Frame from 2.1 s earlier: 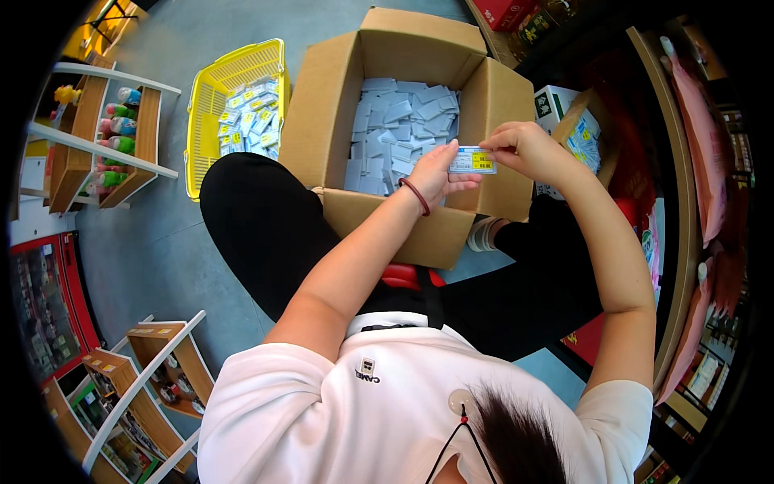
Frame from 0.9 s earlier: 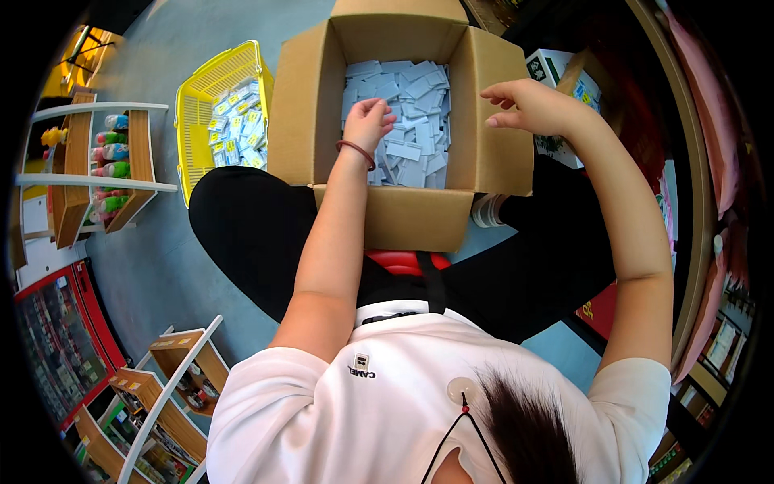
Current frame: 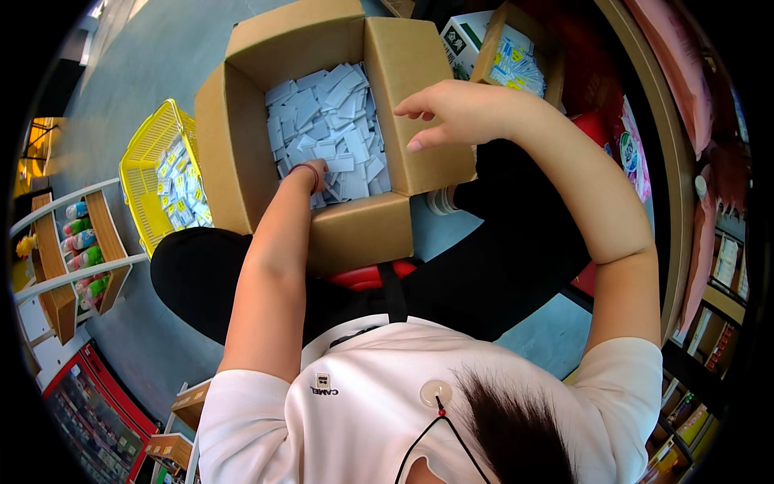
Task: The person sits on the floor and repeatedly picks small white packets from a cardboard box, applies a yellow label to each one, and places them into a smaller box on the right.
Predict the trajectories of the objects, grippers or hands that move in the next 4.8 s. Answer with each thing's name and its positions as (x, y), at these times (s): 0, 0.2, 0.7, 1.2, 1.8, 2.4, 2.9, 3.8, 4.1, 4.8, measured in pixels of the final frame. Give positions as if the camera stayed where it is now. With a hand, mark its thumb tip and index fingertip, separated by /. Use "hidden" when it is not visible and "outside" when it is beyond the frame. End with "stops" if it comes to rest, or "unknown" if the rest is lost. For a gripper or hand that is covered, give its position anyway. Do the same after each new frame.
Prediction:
white plastic tag holder: hidden hidden (371, 124) (403, 151) (404, 153) (400, 149) (389, 138) (387, 132) (388, 133) (392, 139)
blue and yellow price label: hidden hidden hidden hidden hidden (503, 74) (455, 52) (394, 93) (399, 99) (391, 130)
left hand: (320, 190)/(323, 172) (315, 184)/(319, 176) (358, 133)/(358, 134) (396, 157)/(394, 162) (396, 162)/(391, 167) (392, 159)/(388, 163) (376, 147)/(376, 146) (368, 138)/(371, 136) (365, 138)/(371, 136) (368, 138)/(379, 133)
right hand: (416, 146)/(405, 110) (414, 150)/(401, 112) (417, 133)/(410, 104) (507, 40)/(508, 30) (511, 89)/(509, 80) (510, 83)/(515, 79) (483, 49)/(473, 43) (422, 82)/(418, 76) (424, 88)/(421, 83) (414, 116)/(409, 112)

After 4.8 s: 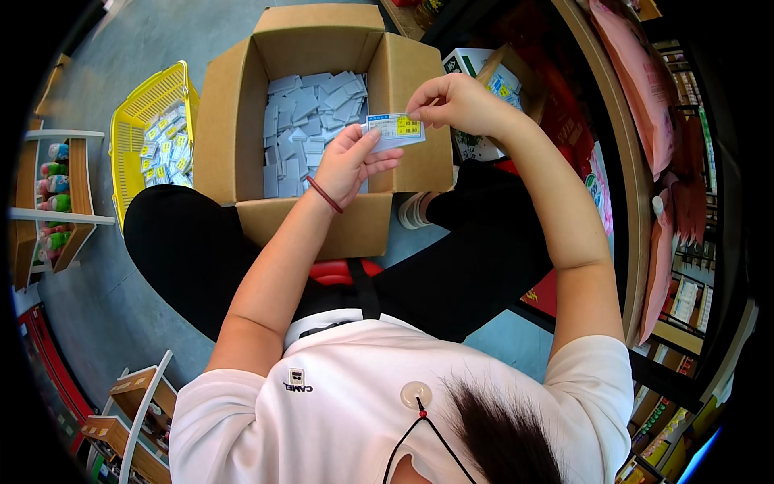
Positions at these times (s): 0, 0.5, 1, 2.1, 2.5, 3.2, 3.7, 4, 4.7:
white plastic tag holder: (393, 134) (390, 139) (387, 138) (380, 143) (320, 126) hidden hidden hidden hidden
blue and yellow price label: (394, 126) (390, 136) (387, 135) (379, 142) (321, 124) hidden hidden hidden hidden
left hand: (373, 129)/(382, 128) (367, 121)/(383, 130) (362, 119)/(380, 129) (358, 130)/(369, 138) (298, 127)/(310, 128) (183, 130)/(194, 123) (289, 113)/(290, 113) (297, 113)/(293, 114) (292, 164)/(278, 146)
right hand: (418, 117)/(413, 114) (412, 124)/(406, 119) (409, 122)/(402, 117) (399, 129)/(391, 122) (387, 114)/(384, 97) (386, 117)/(383, 98) (391, 118)/(387, 97) (406, 122)/(398, 94) (445, 134)/(437, 104)

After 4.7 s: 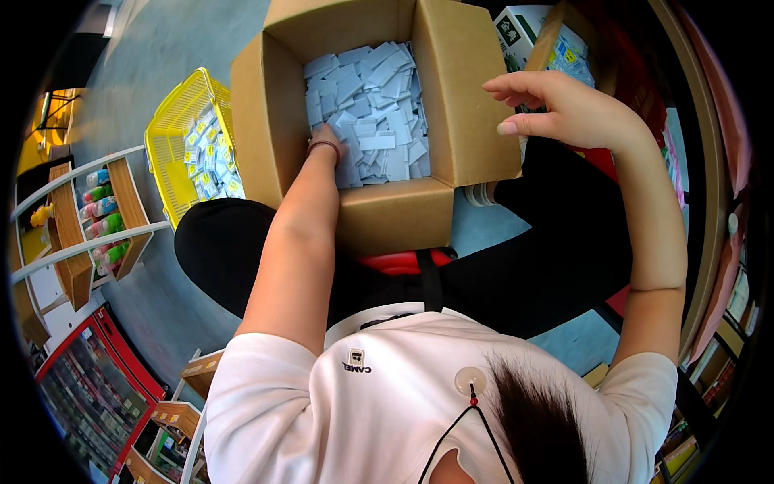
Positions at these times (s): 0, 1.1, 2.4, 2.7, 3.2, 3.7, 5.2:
white plastic tag holder: hidden (427, 121) (434, 127) (437, 127) (435, 125) (438, 125) (420, 97)
blue and yellow price label: hidden hidden hidden hidden hidden (571, 66) (436, 57)
left hand: (344, 147)/(327, 130) (410, 86)/(451, 109) (420, 131)/(422, 134) (421, 132)/(424, 133) (420, 130)/(421, 132) (423, 130)/(427, 132) (402, 107)/(411, 106)
right hand: (507, 129)/(493, 87) (458, 111)/(444, 78) (560, 93)/(564, 84) (561, 93)/(564, 90) (564, 90)/(567, 86) (576, 72)/(580, 74) (469, 56)/(463, 51)

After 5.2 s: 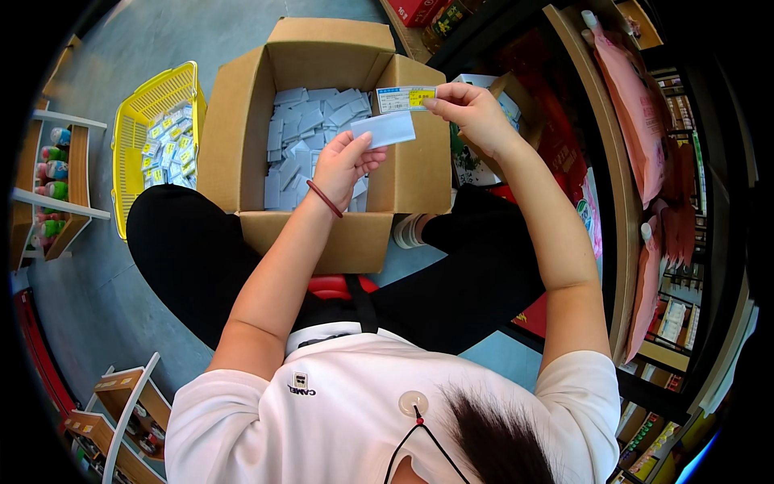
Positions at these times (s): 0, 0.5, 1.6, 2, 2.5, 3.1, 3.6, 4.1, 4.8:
white plastic tag holder: (383, 129) hidden (398, 145) (398, 143) (397, 141) (396, 142) (282, 103) hidden hidden
blue and yellow price label: (405, 99) (406, 102) (398, 142) (398, 141) (397, 140) (396, 141) (282, 102) hidden hidden
right hand: (430, 102)/(426, 99) (427, 109)/(426, 106) (410, 126)/(404, 120) (411, 126)/(409, 120) (413, 124)/(410, 120) (410, 132)/(396, 127) (392, 136)/(382, 112) (397, 136)/(391, 114) (431, 144)/(425, 118)

